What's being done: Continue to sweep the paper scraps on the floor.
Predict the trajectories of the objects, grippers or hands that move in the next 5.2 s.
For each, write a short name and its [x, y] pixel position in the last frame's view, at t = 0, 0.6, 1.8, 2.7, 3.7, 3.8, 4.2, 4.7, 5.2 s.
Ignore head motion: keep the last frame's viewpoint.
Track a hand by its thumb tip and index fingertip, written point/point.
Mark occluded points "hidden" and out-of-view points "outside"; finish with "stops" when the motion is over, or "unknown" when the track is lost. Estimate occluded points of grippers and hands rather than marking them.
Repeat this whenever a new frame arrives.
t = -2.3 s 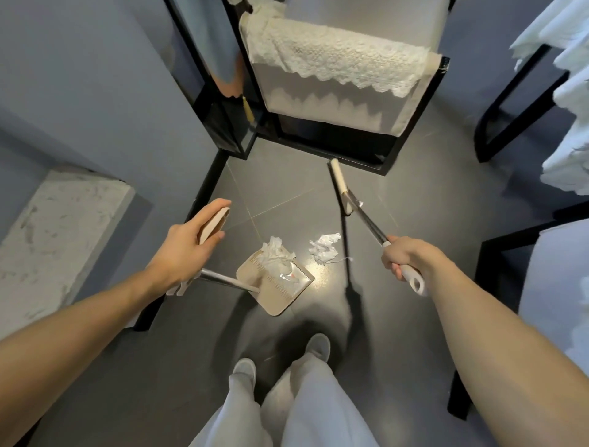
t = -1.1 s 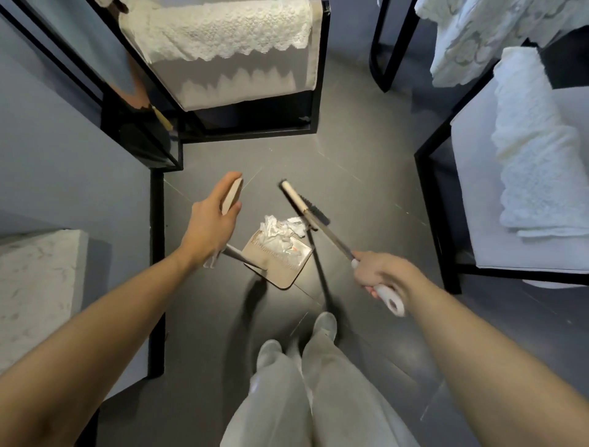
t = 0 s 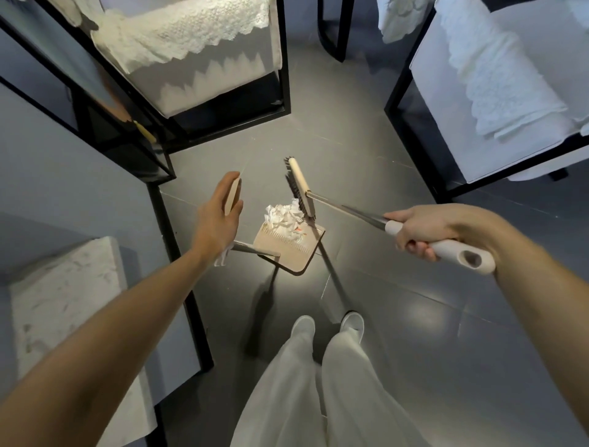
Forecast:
broom with metal handle: [342, 208] [310, 228] [402, 313] outside hidden hidden hidden hidden hidden
beige long-handled dustpan: [286, 243] [255, 270] [353, 300] outside hidden hidden hidden hidden hidden
crumpled white paper wad: [289, 217] [269, 230] hidden hidden hidden hidden hidden hidden hidden
pile of white paper scraps: [279, 221] [246, 250] [354, 275] outside hidden hidden hidden hidden hidden
left hand: [241, 202]/[236, 171] [210, 220]/[203, 190] [340, 243]/[358, 207] unknown
right hand: [403, 244]/[378, 217] [352, 268]/[342, 266] [448, 402]/[432, 347] outside unknown

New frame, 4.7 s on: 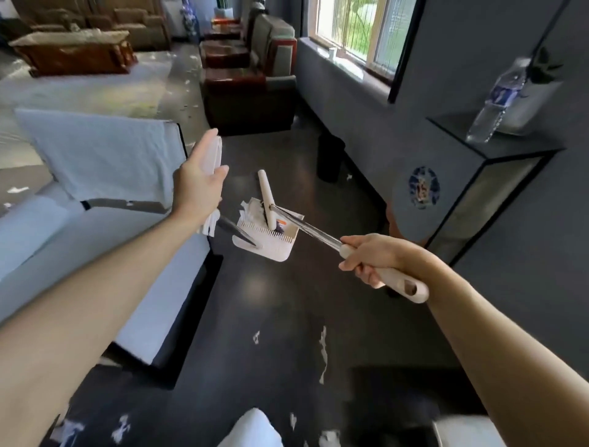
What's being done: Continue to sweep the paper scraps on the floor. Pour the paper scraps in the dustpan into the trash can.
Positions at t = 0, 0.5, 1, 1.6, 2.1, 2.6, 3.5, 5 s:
broom with metal handle: [308, 229] [278, 105] [277, 57] [268, 58] [260, 74] [263, 65] [267, 60] [263, 64]
beige long-handled dustpan: [266, 233] [255, 108] [264, 62] [261, 54] [257, 57] [262, 51] [274, 43] [271, 38]
pile of white paper scraps: [253, 213] [251, 104] [261, 59] [263, 51] [260, 53] [265, 43] [269, 43] hidden
left hand: [221, 167]/[214, 129] [239, 62]/[235, 38] [253, 27]/[252, 10] [259, 30]/[262, 20] [260, 33]/[263, 21] [269, 30]/[274, 21] [272, 49]/[274, 40] [266, 46]/[271, 43]
right hand: [343, 268]/[336, 239] [291, 119]/[291, 112] [284, 67]/[283, 64] [264, 69]/[274, 68] [243, 86]/[256, 85] [244, 75]/[256, 76] [245, 68]/[256, 69] [245, 70]/[255, 72]

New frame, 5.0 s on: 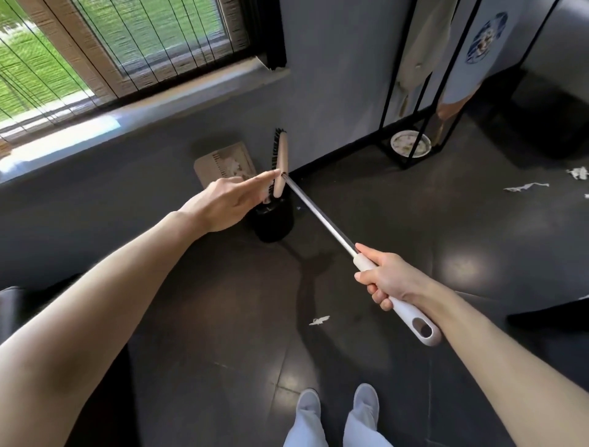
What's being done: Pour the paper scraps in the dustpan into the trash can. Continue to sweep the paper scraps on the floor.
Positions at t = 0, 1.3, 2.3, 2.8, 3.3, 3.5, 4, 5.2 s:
broom with metal handle: [320, 216] [348, 215] [361, 215] [486, 259] outside outside outside outside
beige long-handled dustpan: [225, 171] [258, 166] [272, 184] [392, 268] [579, 196] outside outside outside
pile of white paper scraps: hidden [280, 200] [259, 226] hidden hidden hidden hidden hidden
left hand: [264, 192]/[279, 163] [302, 277]/[308, 239] [273, 74]/[223, 4] [399, 175]/[400, 128] outside outside outside outside
right hand: [357, 273]/[354, 241] [380, 275]/[378, 242] [391, 275]/[393, 244] [509, 326]/[515, 297] outside outside outside outside

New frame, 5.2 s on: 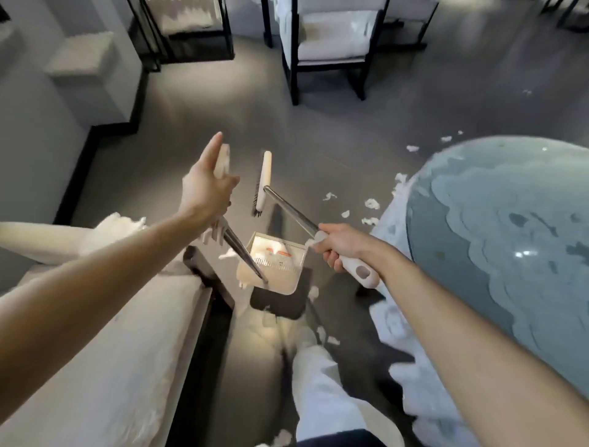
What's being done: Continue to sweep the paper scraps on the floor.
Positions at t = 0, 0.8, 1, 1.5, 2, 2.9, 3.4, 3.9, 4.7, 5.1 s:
broom with metal handle: [291, 211] [237, 53] [231, 43] [269, 51] [290, 66] [210, 124] [238, 105] [233, 123] [238, 160] [239, 117]
beige long-handled dustpan: [271, 265] [240, 68] [237, 50] [294, 48] [325, 62] [248, 94] [259, 95] [272, 98] [267, 123] [274, 111]
torn white paper scrap: hidden [248, 242] [248, 242] [248, 242] [248, 242] [248, 242] [248, 242] [248, 242] [268, 237] hidden
folded white paper scrap: hidden hidden hidden hidden hidden [256, 180] [256, 180] [256, 180] [271, 202] [282, 170]
left hand: [232, 173]/[215, 128] [199, 21]/outside [198, 15]/outside [265, 36]/[248, 27] [318, 58]/[313, 55] [253, 103]/[245, 106] [261, 104]/[257, 108] [284, 104]/[287, 108] [289, 125]/[295, 131] [292, 115]/[297, 121]
right hand: [316, 247]/[316, 223] [259, 58]/[253, 58] [252, 47]/[246, 51] [283, 42]/[270, 52] [296, 59]/[293, 67] [217, 102]/[209, 119] [221, 77]/[224, 96] [218, 103]/[221, 122] [216, 137]/[222, 155] [206, 94]/[216, 107]

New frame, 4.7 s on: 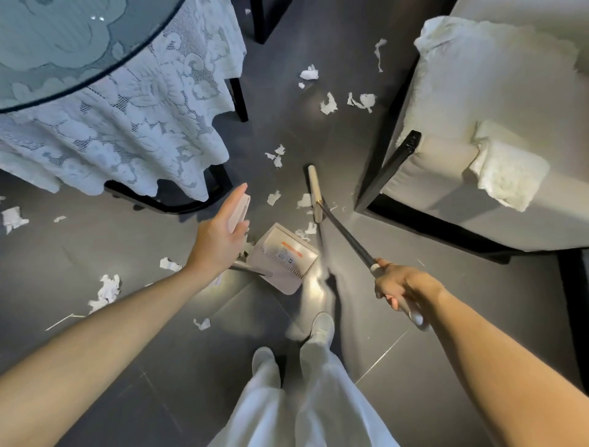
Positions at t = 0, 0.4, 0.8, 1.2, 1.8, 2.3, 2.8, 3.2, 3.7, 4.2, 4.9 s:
broom with metal handle: [345, 233] [331, 318] [345, 292] [342, 241] [311, 249] [298, 130] [282, 146] [286, 212] [300, 270] [271, 307] [62, 416]
beige long-handled dustpan: [280, 259] [254, 302] [242, 322] [257, 286] [243, 284] [237, 218] [240, 178] [235, 218] [208, 296] [138, 406] outside
folded white paper scrap: [305, 201] [273, 246] [275, 245] [275, 245] hidden hidden hidden hidden hidden hidden hidden
cluster of torn white paper: [237, 244] [237, 244] [237, 244] [237, 244] [237, 244] [237, 244] [237, 244] [237, 244] [237, 244] [237, 244] [111, 321]
left hand: [243, 220]/[242, 182] [229, 237]/[228, 198] [213, 263]/[208, 222] [228, 236]/[221, 197] [214, 228]/[207, 191] [204, 177]/[192, 137] [204, 155]/[189, 119] [214, 163]/[201, 127] [176, 244]/[167, 200] [55, 366]/[34, 323] outside
right hand: [382, 290]/[370, 266] [407, 403]/[379, 368] [386, 372]/[377, 329] [372, 299]/[363, 278] [369, 304]/[350, 270] [325, 171]/[319, 158] [322, 172]/[310, 157] [342, 244]/[326, 222] [360, 335]/[351, 288] [302, 368]/[299, 337] outside/[107, 437]

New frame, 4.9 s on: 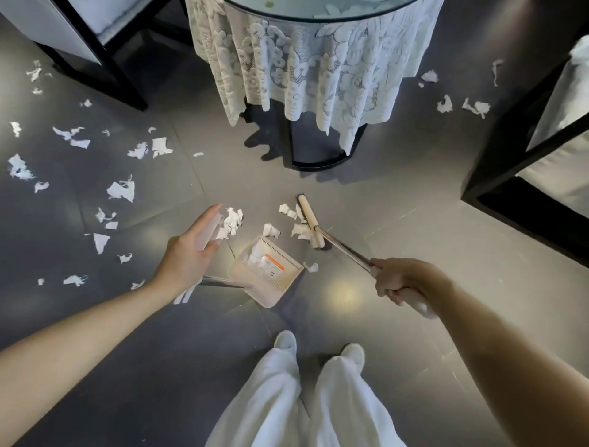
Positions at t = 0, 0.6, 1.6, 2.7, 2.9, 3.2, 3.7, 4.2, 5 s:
broom with metal handle: [342, 247] [348, 290] [291, 246] [206, 235] [195, 222] [167, 238] [148, 254] [127, 235] [15, 318]
beige long-handled dustpan: [265, 272] [256, 332] [206, 316] [139, 314] [113, 315] [109, 293] [109, 286] [87, 302] outside
cluster of torn white paper: [296, 222] [283, 283] [208, 287] [135, 300] [104, 304] [98, 283] [85, 287] [71, 291] outside
long crumpled paper clump: [230, 222] [230, 222] [230, 222] [230, 222] [230, 222] [219, 241] [187, 265] [188, 273] hidden
left hand: [218, 239]/[217, 205] [205, 297]/[205, 261] [174, 275]/[163, 240] [84, 283]/[62, 249] [58, 289]/[36, 257] [37, 270]/[7, 243] [41, 260]/[14, 233] [16, 285]/outside outside
right hand: [386, 292]/[371, 272] [387, 348]/[372, 319] [324, 288]/[318, 269] [245, 269]/[242, 259] [231, 250]/[231, 245] [203, 256]/[201, 249] [198, 256]/[186, 248] [170, 249]/[165, 241] [60, 334]/[69, 318]

